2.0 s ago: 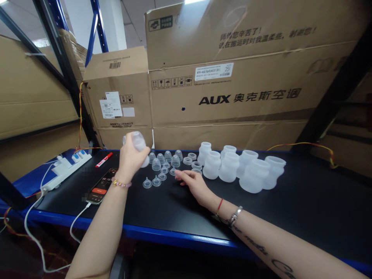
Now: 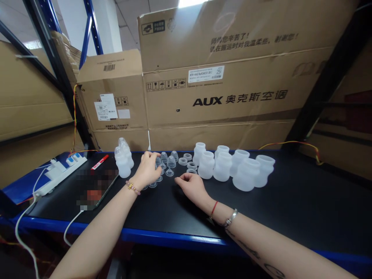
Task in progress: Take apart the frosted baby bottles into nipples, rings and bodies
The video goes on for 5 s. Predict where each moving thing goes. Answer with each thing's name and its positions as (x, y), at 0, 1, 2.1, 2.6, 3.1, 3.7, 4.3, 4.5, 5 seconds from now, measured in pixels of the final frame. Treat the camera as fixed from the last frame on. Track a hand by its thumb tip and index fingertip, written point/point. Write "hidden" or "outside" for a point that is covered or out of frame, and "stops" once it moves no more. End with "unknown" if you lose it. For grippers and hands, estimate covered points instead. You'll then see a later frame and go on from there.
clear silicone nipple: hidden hidden (168, 166) (174, 167) (178, 173) (178, 176) (175, 176) stops
translucent screw ring: (191, 172) (191, 174) (186, 171) (184, 170) (185, 177) (179, 177) (176, 177) stops
left hand: (158, 167)/(160, 156) (172, 172)/(170, 168) (169, 155)/(171, 165) (179, 169)/(178, 164) (182, 174)/(177, 173) (178, 174)/(174, 171) (180, 175)/(179, 175) (176, 171)/(179, 176) (171, 173)/(176, 177)
right hand: (176, 179)/(179, 185) (190, 181)/(191, 176) (187, 164)/(197, 173) (186, 162)/(196, 173) (183, 165)/(190, 174) (179, 166)/(187, 178) (173, 170)/(184, 182) (173, 171)/(182, 183) (172, 176)/(174, 184)

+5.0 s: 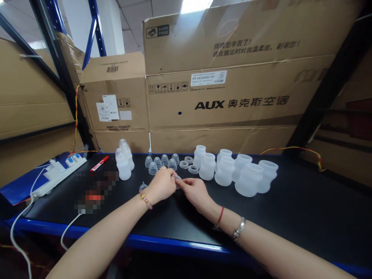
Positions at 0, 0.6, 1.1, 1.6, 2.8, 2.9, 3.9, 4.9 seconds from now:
left hand: (173, 176)/(178, 180) (176, 174)/(180, 174) (171, 171)/(175, 170) (174, 175)/(179, 176) stops
right hand: (174, 179)/(175, 188) (173, 174)/(178, 182) (173, 176)/(174, 174) (177, 178)/(176, 186) (176, 175)/(181, 183) (176, 175)/(180, 186) (175, 178)/(179, 184) (179, 177)/(176, 179)

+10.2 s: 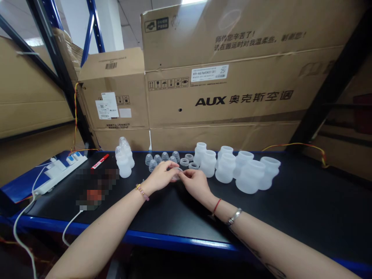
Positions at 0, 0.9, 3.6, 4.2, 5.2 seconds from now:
clear silicone nipple: (178, 172) (167, 165) (172, 161) (175, 161) (176, 160)
translucent screw ring: (178, 173) (167, 166) (173, 162) (177, 166) (179, 165)
frosted bottle body: (250, 177) (250, 177) (193, 184) (184, 183) (181, 183)
left hand: (177, 171)/(180, 169) (168, 167)/(172, 160) (173, 157)/(170, 150) (187, 171)/(178, 160) (184, 164)/(181, 150)
right hand: (177, 171)/(178, 179) (175, 173)/(181, 181) (187, 191)/(189, 188) (177, 187)/(179, 183) (175, 186)/(175, 185)

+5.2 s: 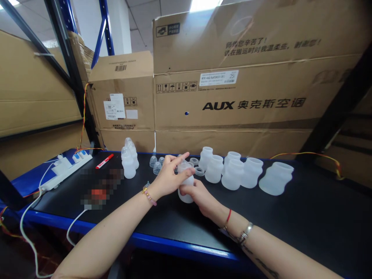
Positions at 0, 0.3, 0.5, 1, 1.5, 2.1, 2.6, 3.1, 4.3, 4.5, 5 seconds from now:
clear dome bottle cap: (158, 167) (158, 167) (158, 167) (158, 167) (158, 167) hidden hidden hidden (167, 149) (175, 157) (180, 164)
left hand: (192, 168)/(189, 154) (188, 166)/(191, 155) (191, 168)/(181, 150) (192, 172)/(179, 149) (192, 173)/(180, 147) (190, 176)/(180, 145) (191, 177)/(178, 145) (193, 178)/(183, 149) (164, 147)/(164, 142) (175, 155)/(177, 149) (185, 168)/(184, 159)
right hand: (181, 190)/(181, 189) (182, 193)/(178, 190) (183, 194)/(178, 191) (184, 194)/(179, 190) (184, 197)/(178, 191) (184, 196)/(178, 191) (185, 196)/(179, 190) (185, 196)/(179, 190) (180, 194)/(178, 191) (180, 195)/(178, 191) (183, 195)/(181, 193)

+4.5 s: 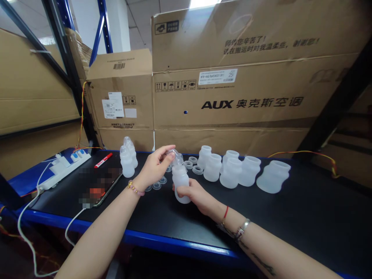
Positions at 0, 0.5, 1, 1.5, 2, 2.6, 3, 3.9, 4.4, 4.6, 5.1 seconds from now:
clear silicone nipple: (178, 160) (179, 162) (180, 163) (182, 161) (183, 163) (184, 162) (184, 164) (143, 141) hidden hidden hidden
translucent screw ring: (180, 170) (181, 171) (182, 171) (184, 170) (185, 172) (185, 171) (185, 172) (144, 148) hidden hidden hidden
frosted bottle body: (182, 188) (183, 188) (185, 190) (186, 188) (187, 189) (186, 188) (186, 189) (146, 162) (127, 178) (125, 178) hidden
clear dome bottle cap: (174, 156) (179, 163) (180, 163) (182, 163) (184, 165) (184, 163) (184, 165) (143, 141) hidden hidden hidden
left hand: (174, 154)/(176, 147) (183, 166)/(182, 158) (185, 169)/(182, 159) (187, 168)/(184, 157) (191, 175)/(184, 159) (186, 163)/(185, 157) (186, 167)/(187, 157) (151, 146)/(144, 136) (131, 164)/(124, 154) (127, 166)/(121, 154) (145, 145)/(138, 136)
right hand: (179, 193)/(176, 189) (181, 194)/(180, 191) (182, 195)/(181, 192) (184, 192)/(182, 189) (184, 192)/(183, 189) (184, 191)/(181, 189) (184, 192)/(183, 189) (182, 182)/(183, 186) (184, 181)/(186, 185) (185, 180)/(186, 184) (188, 182)/(192, 179)

